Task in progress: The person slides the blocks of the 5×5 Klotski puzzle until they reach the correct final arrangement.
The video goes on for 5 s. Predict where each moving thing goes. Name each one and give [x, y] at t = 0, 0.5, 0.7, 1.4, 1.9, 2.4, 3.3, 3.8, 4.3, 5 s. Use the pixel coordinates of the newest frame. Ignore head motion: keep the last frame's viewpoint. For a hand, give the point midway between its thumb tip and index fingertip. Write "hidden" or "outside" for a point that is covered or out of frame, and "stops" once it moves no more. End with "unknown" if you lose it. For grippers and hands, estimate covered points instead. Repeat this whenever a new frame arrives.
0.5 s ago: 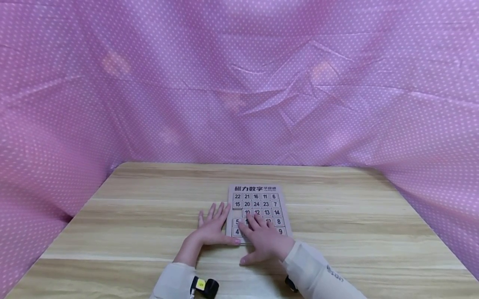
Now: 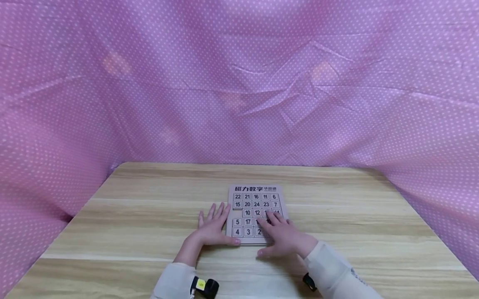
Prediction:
number 9 tile: hidden hidden hidden hidden hidden [281, 232] [279, 225] stops
number 10 tile: [248, 213] [248, 213] [247, 213] [239, 213] stops
number 12 tile: [257, 213] [257, 213] [257, 213] [248, 213] stops
number 13 tile: [267, 213] [267, 213] [266, 213] [258, 213] stops
number 14 tile: [277, 213] [277, 213] [276, 213] [268, 213] stops
right hand: [254, 234] [264, 233] [263, 233] [255, 234] [262, 237] [271, 254] [268, 242] [251, 248] [235, 249] unknown

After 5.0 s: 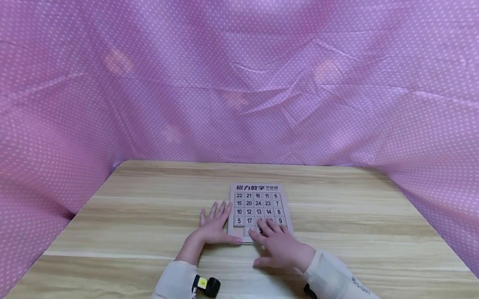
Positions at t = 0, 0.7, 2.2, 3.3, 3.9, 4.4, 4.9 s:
number 5 tile: [239, 221] [239, 221] hidden [240, 232] stops
number 10 tile: [239, 212] [239, 212] hidden [240, 222] stops

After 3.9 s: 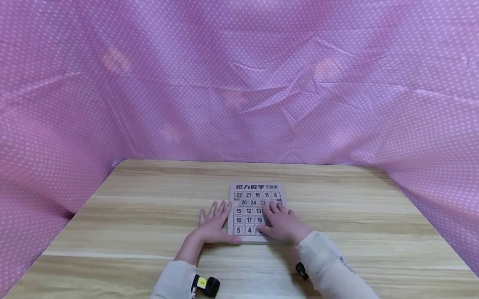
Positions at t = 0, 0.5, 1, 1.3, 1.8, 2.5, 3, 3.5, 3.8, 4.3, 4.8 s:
number 1 tile: hidden hidden hidden hidden [283, 230] hidden hidden [281, 220] stops
number 5 tile: [239, 230] [239, 230] [239, 230] [239, 230] [239, 230] [239, 230] [239, 230] [239, 231] [243, 231] [250, 231] [248, 230]

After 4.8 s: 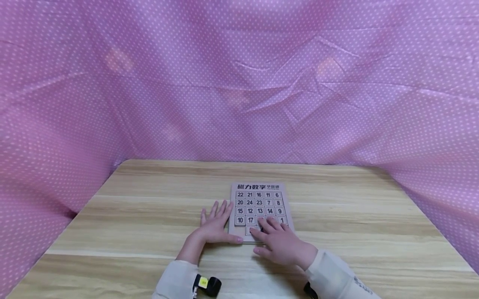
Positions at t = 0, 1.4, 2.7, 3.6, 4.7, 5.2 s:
number 10 tile: [240, 220] [240, 225] [241, 231] stops
number 15 tile: [240, 211] [240, 216] [241, 221] stops
right hand: [248, 238] [235, 217] [259, 213] [252, 215] [279, 240] [277, 233]

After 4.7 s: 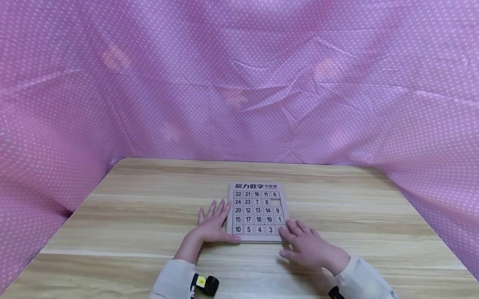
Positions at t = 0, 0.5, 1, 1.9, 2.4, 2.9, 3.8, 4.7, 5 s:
number 2 tile: [281, 230] [280, 223] [280, 221] stops
number 10 tile: [238, 229] [238, 229] [238, 229] [243, 229] [246, 230] [248, 229] hidden hidden hidden
right hand: [275, 238] [274, 231] [268, 228] unknown

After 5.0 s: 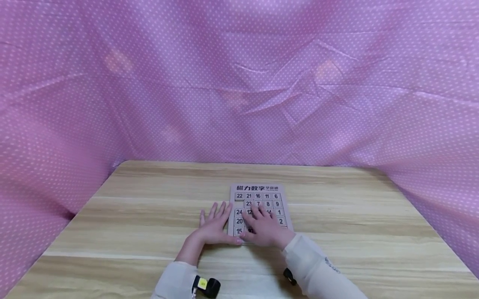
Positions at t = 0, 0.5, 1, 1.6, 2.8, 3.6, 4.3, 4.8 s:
number 2 tile: [281, 222] [281, 222] [281, 222] [281, 222] [281, 222] [280, 213] stops
number 3 tile: hidden hidden hidden hidden [283, 232] [282, 226] [281, 221] [281, 221]
number 15 tile: [239, 231] [239, 231] [239, 231] [239, 231] [239, 231] [239, 231] [244, 230] [248, 230]
right hand: [238, 222] [262, 217] [261, 217] [255, 218] [273, 244] [270, 233] [236, 242] unknown

